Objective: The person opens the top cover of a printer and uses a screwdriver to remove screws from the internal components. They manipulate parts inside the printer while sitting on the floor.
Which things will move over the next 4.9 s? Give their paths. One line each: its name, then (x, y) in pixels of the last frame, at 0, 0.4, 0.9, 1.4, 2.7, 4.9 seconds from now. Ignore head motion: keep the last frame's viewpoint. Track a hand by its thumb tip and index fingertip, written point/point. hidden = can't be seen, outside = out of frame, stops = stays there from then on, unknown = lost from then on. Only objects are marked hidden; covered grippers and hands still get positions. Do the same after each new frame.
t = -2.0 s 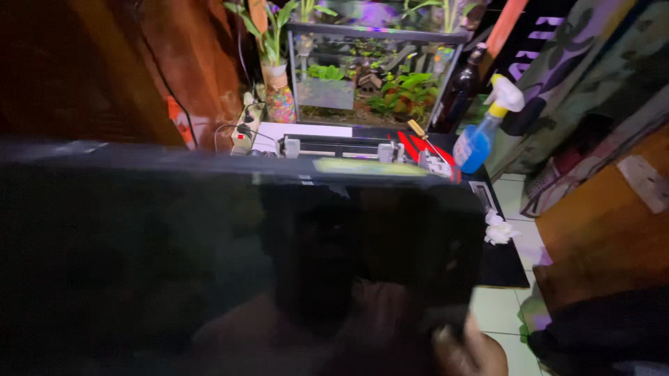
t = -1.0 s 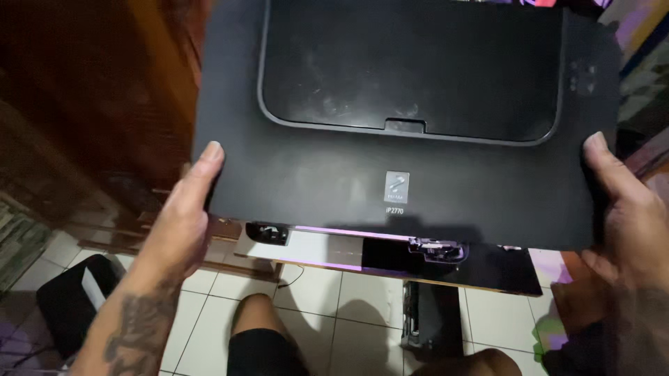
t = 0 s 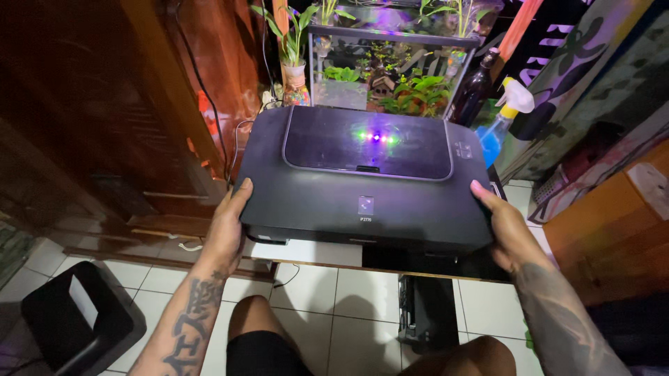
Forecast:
left hand: (251, 179)/(256, 171) (253, 176)/(257, 170) (246, 183)/(257, 177) (245, 182)/(253, 179) (248, 187)/(248, 185) (332, 31)/(332, 28)
right hand: (464, 177)/(456, 189) (463, 180)/(456, 187) (464, 183)/(453, 188) (464, 180)/(459, 180) (456, 190)/(456, 182) (476, 201)/(478, 184)

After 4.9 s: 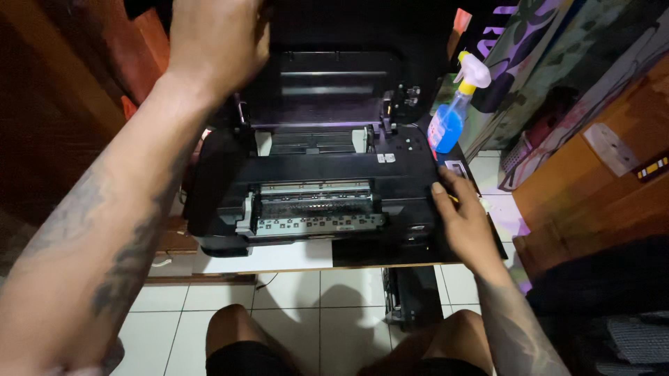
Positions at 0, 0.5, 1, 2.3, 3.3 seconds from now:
right hand: (438, 188)/(440, 168) (434, 153)/(435, 141) (402, 119)/(409, 129) (436, 170)/(419, 174) (440, 187)/(430, 186)

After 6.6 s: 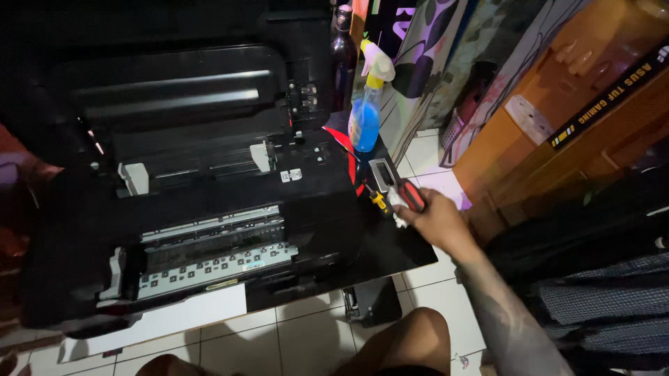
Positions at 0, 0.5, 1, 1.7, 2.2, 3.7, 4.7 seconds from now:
red and black screwdriver: (408, 193) (449, 184) (463, 153) (446, 151) (449, 121) (352, 111) (328, 124)
small screw: hidden hidden hidden hidden hidden (208, 181) (206, 207)
right hand: (394, 212)/(409, 208) (436, 202)/(443, 199) (453, 154)/(479, 138) (436, 147)/(458, 137) (462, 101)/(490, 89) (357, 89)/(389, 62) (329, 106)/(361, 57)

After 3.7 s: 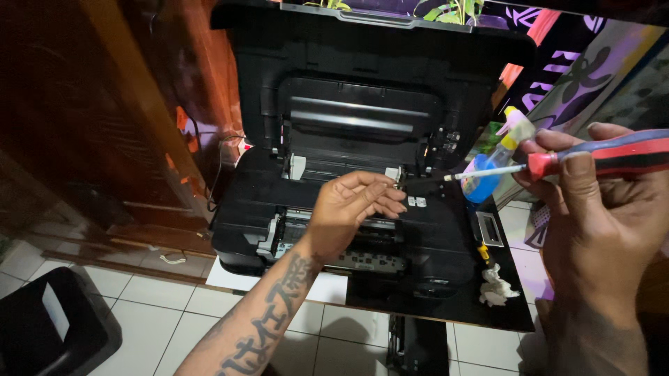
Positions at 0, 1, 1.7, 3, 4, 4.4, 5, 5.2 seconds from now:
red and black screwdriver: (554, 164) (545, 169) (528, 115) (473, 119) (469, 121) (470, 130) (462, 119) (467, 125)
small screw: (399, 185) (398, 203) hidden hidden hidden hidden hidden hidden
left hand: (383, 188)/(395, 184) (390, 201)/(395, 205) (380, 166)/(396, 175) (448, 151)/(444, 149) (438, 150)/(461, 148) (486, 157)/(463, 134) (462, 136)/(457, 122) (458, 141)/(465, 125)
right hand: (578, 149)/(600, 136) (563, 156)/(591, 128) (515, 99)/(553, 66) (459, 115)/(483, 102) (462, 104)/(500, 76) (457, 101)/(490, 93) (460, 105)/(472, 78) (455, 100)/(488, 83)

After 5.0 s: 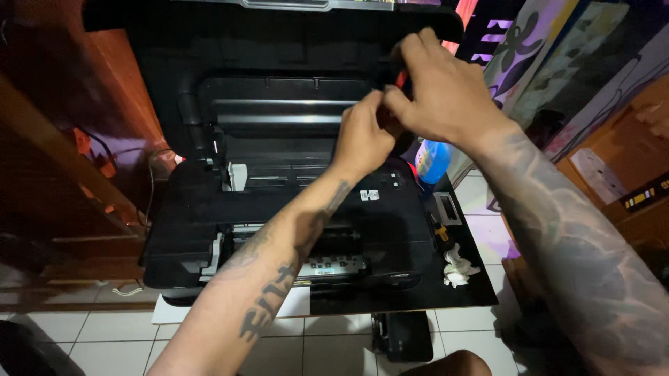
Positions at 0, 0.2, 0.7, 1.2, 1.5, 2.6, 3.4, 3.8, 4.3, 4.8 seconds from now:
left hand: (401, 121)/(394, 108) (398, 128)/(403, 110) (407, 123)/(390, 113) (414, 119)/(392, 114) (395, 120)/(389, 123) (402, 121)/(396, 97) (397, 123)/(399, 119) (392, 119)/(387, 123) (392, 123)/(384, 123) (393, 119)/(390, 117)
right hand: (391, 91)/(400, 60) (387, 85)/(417, 63) (391, 77)/(421, 61) (383, 77)/(426, 73) (405, 90)/(410, 71) (382, 92)/(418, 72) (383, 90)/(400, 73) (398, 99)/(407, 76) (399, 92)/(406, 72) (388, 91)/(401, 71)

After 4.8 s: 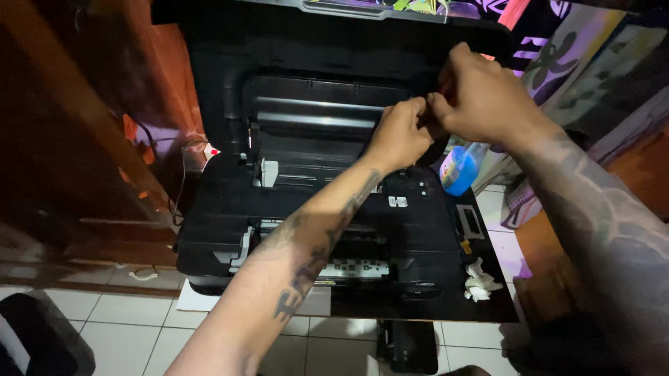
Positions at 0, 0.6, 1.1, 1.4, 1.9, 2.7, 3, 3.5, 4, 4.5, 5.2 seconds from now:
red and black screwdriver: (435, 113) (444, 110) (574, 168) (560, 214) (548, 218) (559, 172) (501, 185) (481, 193) (465, 199) (456, 206) (443, 219)
small screw: hidden hidden hidden hidden hidden (422, 186) (367, 206) (331, 213) hidden hidden hidden
left hand: (430, 128)/(427, 125) (430, 132)/(431, 132) (327, 241)/(333, 216) (241, 270)/(238, 240) (233, 281)/(229, 249) (354, 245)/(346, 211) (367, 222)/(352, 181) (323, 208)/(323, 202) (323, 223)/(323, 218) (330, 231)/(333, 234) (313, 221)/(334, 240)
right hand: (432, 99)/(446, 82) (425, 103)/(456, 79) (574, 151)/(655, 108) (561, 204)/(602, 177) (548, 207)/(585, 182) (602, 149)/(570, 172) (540, 169)/(540, 156) (527, 169)/(526, 166) (492, 176)/(547, 126) (477, 183)/(534, 137) (464, 202)/(519, 160)

